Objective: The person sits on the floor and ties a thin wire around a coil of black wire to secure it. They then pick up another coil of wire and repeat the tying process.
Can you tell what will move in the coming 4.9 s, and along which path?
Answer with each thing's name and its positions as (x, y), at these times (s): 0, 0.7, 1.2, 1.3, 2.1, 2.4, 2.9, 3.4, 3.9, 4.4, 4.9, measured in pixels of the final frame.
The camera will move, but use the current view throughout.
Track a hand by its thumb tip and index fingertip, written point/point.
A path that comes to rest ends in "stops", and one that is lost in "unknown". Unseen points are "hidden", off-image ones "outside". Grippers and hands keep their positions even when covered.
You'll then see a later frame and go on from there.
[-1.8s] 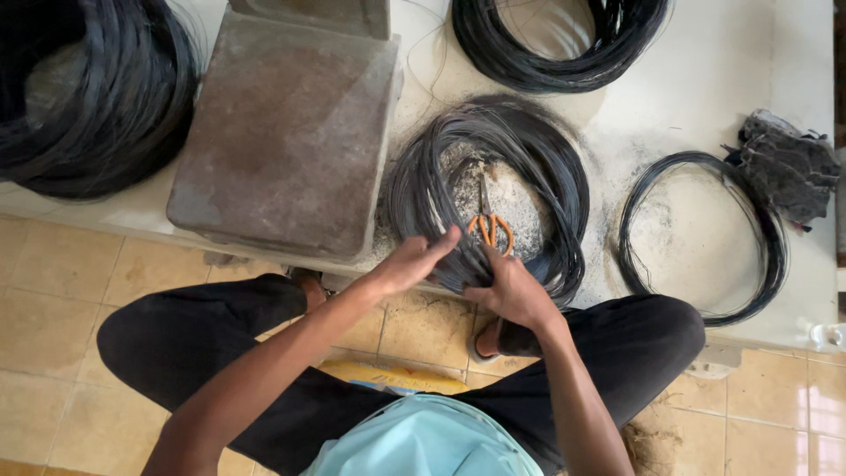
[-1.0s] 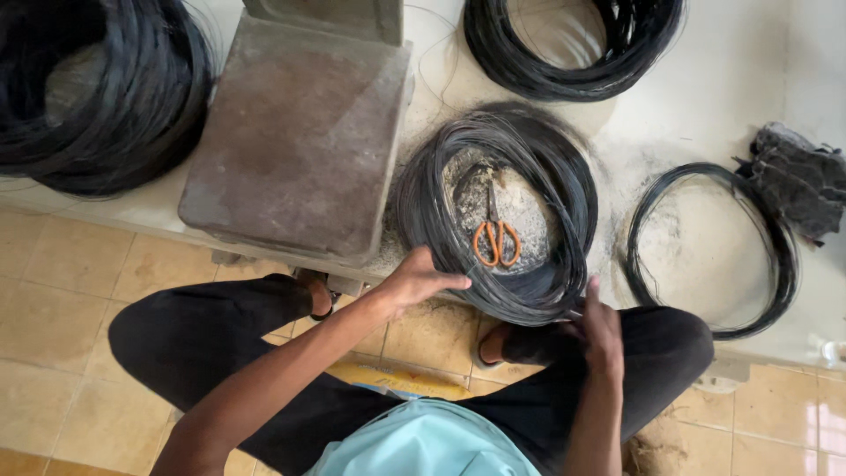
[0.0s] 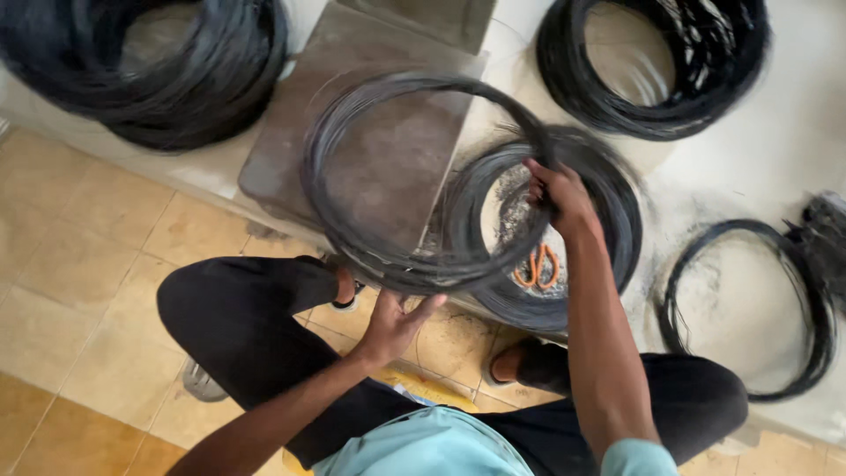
coil of black wire: (428, 182) (416, 163) (422, 157) (423, 157) (425, 158) (426, 156) (429, 154) (431, 149) (435, 147) (436, 149) (439, 140)
left hand: (445, 300)/(443, 267) (472, 259)/(444, 239) (443, 260)/(412, 263) (437, 265)/(419, 271) (429, 267)/(436, 216) (431, 270)/(439, 235) (445, 265)/(456, 224) (450, 258)/(450, 243) (459, 249)/(455, 241) (462, 251)/(458, 234) (478, 228)/(463, 214)
right hand: (527, 162)/(529, 165) (474, 245)/(463, 261) (477, 244)/(465, 251) (478, 242)/(464, 249) (448, 261)/(459, 261) (452, 256)/(460, 257) (467, 257)/(470, 267) (475, 251)/(473, 274) (471, 262)/(472, 283) (461, 254)/(463, 273) (466, 229)/(465, 233)

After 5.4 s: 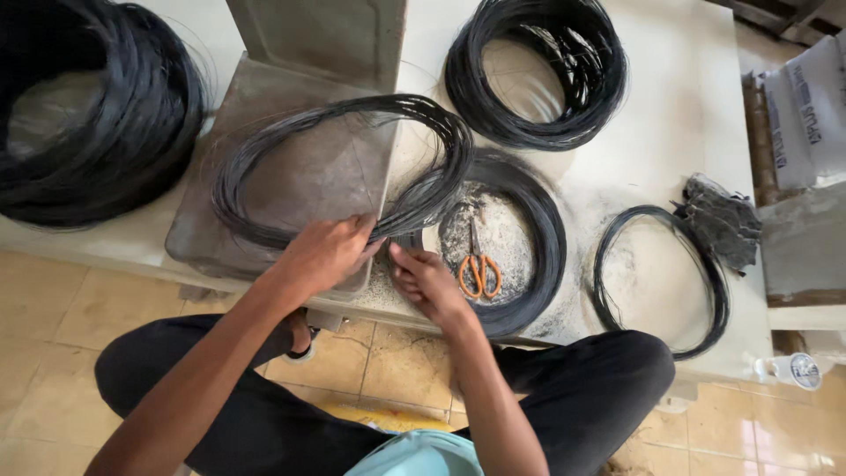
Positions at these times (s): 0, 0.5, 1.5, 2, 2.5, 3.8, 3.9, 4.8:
coil of black wire: (341, 172) (348, 188) (358, 201) (357, 201) (356, 201) (356, 191) (358, 191) (353, 186)
left hand: (379, 245)/(371, 224) (385, 268)/(382, 248) (387, 288)/(387, 284) (387, 291)/(389, 279) (386, 289)/(388, 285) (399, 274)/(397, 269) (397, 272)/(396, 268) (405, 270)/(398, 243)
right hand: (389, 245)/(392, 274) (399, 240)/(396, 222) (399, 241)/(396, 240) (412, 266)/(407, 251) (386, 254)/(414, 260) (410, 270)/(404, 280) (427, 261)/(419, 267) (389, 298)/(387, 301)

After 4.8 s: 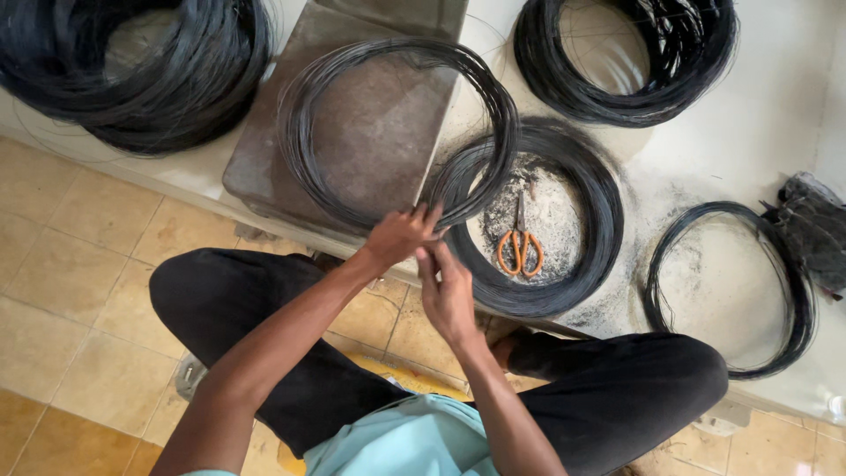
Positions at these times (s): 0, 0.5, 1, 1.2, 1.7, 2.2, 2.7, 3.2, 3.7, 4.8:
left hand: (441, 233)/(437, 204) (418, 247)/(420, 226) (426, 242)/(428, 224) (426, 242)/(429, 225) (429, 243)/(431, 231) (425, 243)/(430, 230) (416, 238)/(422, 227) (417, 235)/(421, 226) (421, 236)/(427, 230) (422, 222)/(426, 209)
right hand: (419, 255)/(417, 258) (502, 234)/(483, 243) (499, 214)/(491, 226) (462, 236)/(462, 258) (444, 206)/(452, 214) (442, 225)/(443, 227) (425, 221)/(428, 230) (426, 219)/(434, 228) (407, 227)/(417, 221) (475, 250)/(460, 283)

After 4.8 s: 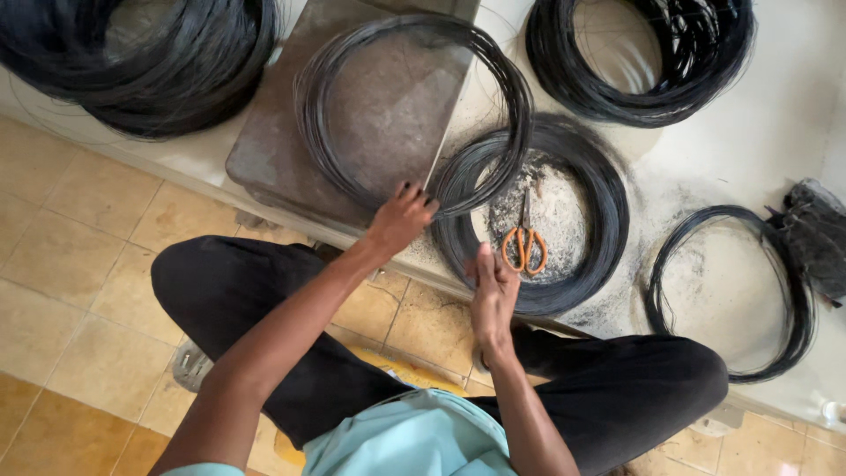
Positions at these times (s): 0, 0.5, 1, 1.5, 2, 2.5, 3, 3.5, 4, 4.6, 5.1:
left hand: (429, 216)/(432, 204) (443, 221)/(434, 200) (439, 219)/(436, 203) (445, 211)/(434, 179) (443, 207)/(449, 189) (450, 197)/(451, 182) (448, 195)/(450, 180) (446, 199)/(449, 183) (438, 217)/(443, 207) (443, 206)/(439, 194) (441, 209)/(440, 196)
right hand: (485, 248)/(468, 280) (488, 244)/(471, 282) (468, 276)/(462, 311) (484, 278)/(469, 311) (498, 295)/(465, 320) (487, 258)/(472, 273) (507, 240)/(476, 271) (455, 229)/(449, 224) (450, 220)/(446, 218) (455, 236)/(468, 245) (481, 213)/(488, 207)

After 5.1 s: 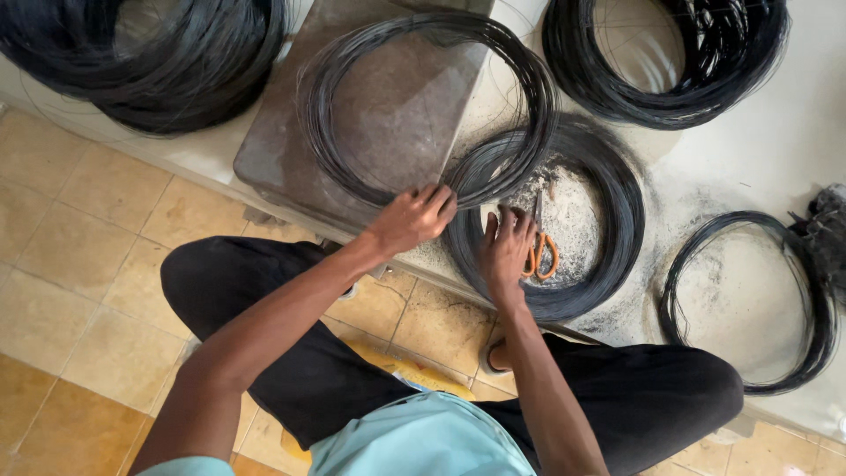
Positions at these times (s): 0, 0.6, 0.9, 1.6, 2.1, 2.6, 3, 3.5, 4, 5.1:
coil of black wire: (431, 112) (425, 120) (424, 123) (423, 124) (420, 127) (421, 125) (414, 122) (420, 128) (422, 128) (426, 125)
orange-handled scissors: (538, 238) (538, 238) (538, 238) (538, 238) (538, 238) (538, 238) (534, 235) (555, 257) (501, 284) (539, 248)
left hand: (450, 212)/(449, 199) (444, 223)/(447, 211) (446, 216)/(442, 209) (456, 217)/(453, 217) (456, 231)/(451, 217) (451, 238)/(449, 236) (450, 239)/(462, 230) (500, 226)/(499, 220) (523, 233)/(522, 234) (535, 242)/(545, 236)
right hand: (491, 215)/(499, 209) (446, 202)/(441, 198) (444, 211)/(440, 205) (479, 215)/(479, 211) (459, 172)/(449, 167) (558, 254)/(542, 262) (535, 252)/(543, 250) (529, 285)/(537, 270) (473, 302)/(506, 279) (548, 266)/(555, 252)

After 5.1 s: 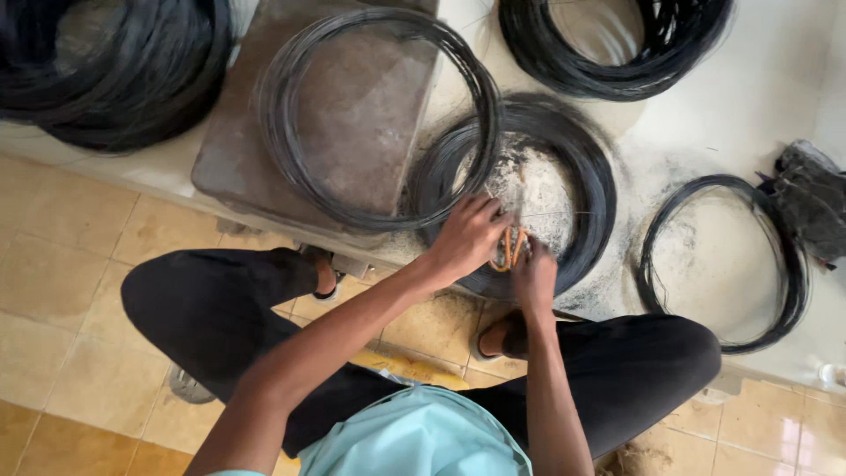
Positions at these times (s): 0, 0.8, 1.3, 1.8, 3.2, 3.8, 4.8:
left hand: (500, 228)/(509, 220) (456, 232)/(454, 213) (410, 236)/(404, 213) (415, 233)/(413, 217) (405, 234)/(412, 225) (397, 209)/(391, 218) (407, 229)/(410, 209)
right hand: (521, 251)/(527, 236) (630, 199)/(631, 188) (413, 225)/(418, 203) (421, 243)/(418, 245) (401, 236)/(402, 229) (419, 219)/(421, 230) (419, 235)/(420, 223)

